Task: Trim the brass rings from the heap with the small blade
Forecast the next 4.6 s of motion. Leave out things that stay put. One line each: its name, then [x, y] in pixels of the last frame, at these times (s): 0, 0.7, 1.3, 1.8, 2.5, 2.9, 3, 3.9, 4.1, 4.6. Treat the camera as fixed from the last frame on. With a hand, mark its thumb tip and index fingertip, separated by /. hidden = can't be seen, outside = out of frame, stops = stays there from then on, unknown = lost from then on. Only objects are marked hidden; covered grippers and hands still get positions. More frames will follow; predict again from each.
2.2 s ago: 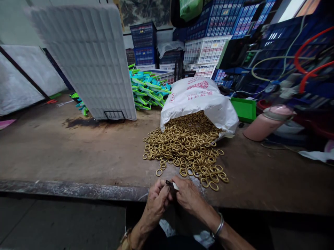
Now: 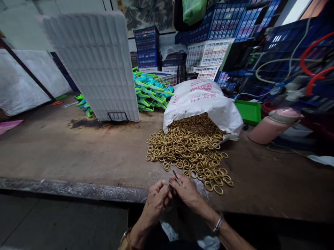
small blade with white handle: [177, 177] [173, 187] [170, 178] [166, 167] [176, 171] [175, 175] [175, 175] [171, 182] [169, 172] [165, 167]
brass ring: [167, 167] [167, 167] [167, 167] [167, 171] [167, 176] [169, 178] [169, 178] [168, 185] [167, 184] hidden
left hand: [169, 183]/[170, 194] [167, 182]/[166, 187] [166, 189]/[166, 198] [159, 184]/[161, 183] [164, 174]/[166, 179] [169, 178]/[169, 186] [170, 178]/[169, 187] [170, 183]/[169, 191] [164, 184]/[166, 192] [157, 182]/[159, 186]
right hand: [169, 179]/[172, 186] [180, 194]/[171, 188] [178, 184]/[173, 179] [172, 170]/[170, 166] [169, 171]/[170, 176] [171, 175]/[173, 181] [171, 175]/[173, 181] [180, 186]/[174, 182] [175, 177]/[172, 174] [170, 170]/[169, 164]

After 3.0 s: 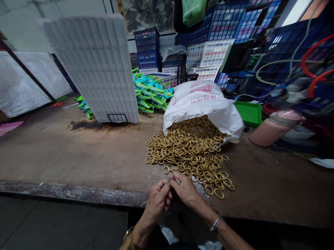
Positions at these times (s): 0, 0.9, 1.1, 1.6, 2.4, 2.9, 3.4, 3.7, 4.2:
small blade with white handle: [175, 178] [171, 185] [169, 175] [165, 169] [158, 166] [158, 168] [176, 189] [186, 196] [198, 193]
brass ring: [169, 182] [168, 189] [167, 188] hidden hidden hidden hidden hidden hidden
brass ring: hidden hidden hidden hidden hidden hidden [171, 192] [178, 200] [188, 198]
left hand: [169, 182]/[169, 190] [169, 187]/[169, 195] [164, 188]/[166, 196] [156, 186]/[159, 190] [156, 186]/[159, 192] [156, 186]/[158, 191] [167, 193]/[168, 196] [178, 198]/[176, 207] [191, 201]/[191, 212]
right hand: [171, 179]/[172, 185] [180, 190]/[174, 186] [175, 180]/[172, 177] [170, 173]/[169, 167] [163, 170]/[163, 165] [162, 170]/[164, 164] [178, 193]/[172, 191] [179, 194]/[177, 198] [188, 193]/[189, 200]

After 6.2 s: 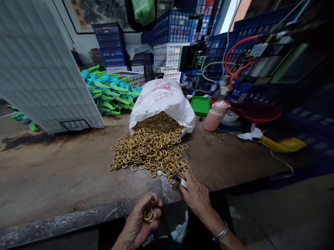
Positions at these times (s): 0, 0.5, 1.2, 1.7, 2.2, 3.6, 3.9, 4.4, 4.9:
small blade with white handle: [181, 181] [171, 186] [163, 189] [156, 199] [163, 192] [166, 186] [153, 197] [156, 191] [154, 194]
brass ring: hidden [161, 197] [154, 199] [149, 201] [151, 197] hidden hidden hidden hidden
brass ring: [172, 180] [172, 180] [172, 180] [172, 180] [172, 180] hidden [148, 197] stops
bunch of brass rings: [148, 215] hidden hidden hidden hidden [139, 215] hidden hidden hidden
left hand: [152, 195]/[156, 200] [156, 201]/[160, 196] [152, 201]/[153, 207] [149, 198]/[148, 204] [149, 201]/[148, 206] [145, 197]/[144, 201] [145, 194]/[147, 200] [145, 197]/[147, 205] [144, 195]/[145, 203]
right hand: [184, 183]/[183, 181] [161, 192]/[163, 194] [155, 190]/[157, 200] [162, 204]/[153, 202] [170, 201]/[162, 196] [170, 186]/[166, 184] [154, 195]/[151, 196] [147, 192]/[150, 199] [153, 195]/[151, 200]

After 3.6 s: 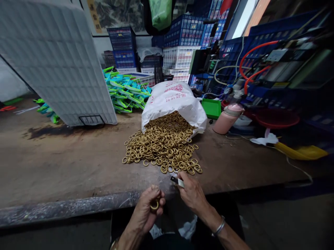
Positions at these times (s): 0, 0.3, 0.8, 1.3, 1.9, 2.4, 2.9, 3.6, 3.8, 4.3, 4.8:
small blade with white handle: [177, 181] [167, 189] [169, 185] [166, 188] [163, 191] [165, 176] [161, 171] [169, 171] [170, 172] [166, 176] [165, 173]
brass ring: hidden hidden hidden hidden hidden hidden hidden [163, 173] [163, 174] [157, 177] [157, 176]
bunch of brass rings: [154, 204] hidden hidden hidden hidden [148, 208] [146, 207] hidden hidden hidden hidden
left hand: [160, 188]/[158, 192] [160, 185]/[160, 192] [159, 188]/[161, 197] [159, 186]/[159, 194] [160, 187]/[158, 196] [152, 188]/[154, 197] [148, 187]/[150, 194] [157, 178]/[155, 182] [156, 174]/[155, 176] [156, 175]/[156, 178] [157, 177]/[157, 182]
right hand: [182, 182]/[177, 180] [167, 188]/[164, 188] [161, 185]/[163, 191] [165, 189]/[163, 193] [170, 197]/[163, 196] [170, 180]/[166, 176] [167, 173]/[164, 169] [168, 172]/[164, 170] [166, 172]/[162, 169] [160, 176]/[157, 175] [158, 174]/[160, 180]

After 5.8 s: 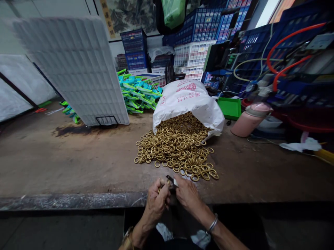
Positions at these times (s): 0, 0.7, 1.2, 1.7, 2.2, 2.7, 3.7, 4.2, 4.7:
small blade with white handle: [172, 181] [174, 180] [176, 183] [175, 183] [174, 182] [171, 190] [169, 188] [177, 165] [175, 166]
bunch of brass rings: [163, 200] [160, 200] [161, 204] [159, 201] [158, 203] [159, 201] [158, 204] [171, 222] hidden
left hand: [170, 184]/[168, 192] [161, 181]/[164, 188] [164, 184]/[165, 188] [164, 183]/[164, 185] [164, 186]/[163, 188] [164, 184]/[163, 187] [164, 189]/[161, 190] [176, 210]/[175, 213] [185, 218]/[187, 222]
right hand: [180, 188]/[174, 184] [165, 183]/[166, 190] [169, 184]/[168, 185] [166, 184]/[165, 181] [165, 186]/[164, 187] [178, 194]/[171, 192] [180, 192]/[174, 185] [184, 169]/[180, 164] [183, 168]/[178, 166]

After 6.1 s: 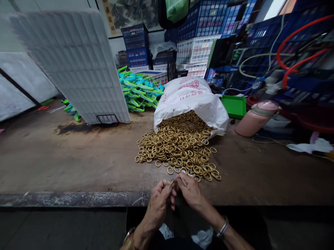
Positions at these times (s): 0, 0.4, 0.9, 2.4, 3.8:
small blade with white handle: [183, 181] [174, 186] [169, 176] [177, 176] [173, 164]
brass ring: [172, 183] [169, 184] [166, 191] hidden [157, 208]
brass ring: [170, 170] [170, 170] [170, 170] [169, 186] [163, 191]
left hand: [171, 184]/[172, 190] [170, 183]/[170, 189] [166, 187]/[169, 193] [168, 186]/[169, 194] [162, 186]/[165, 190]
right hand: [177, 181]/[177, 187] [181, 193]/[173, 189] [175, 178]/[172, 173] [171, 180]/[172, 186] [180, 169]/[178, 163]

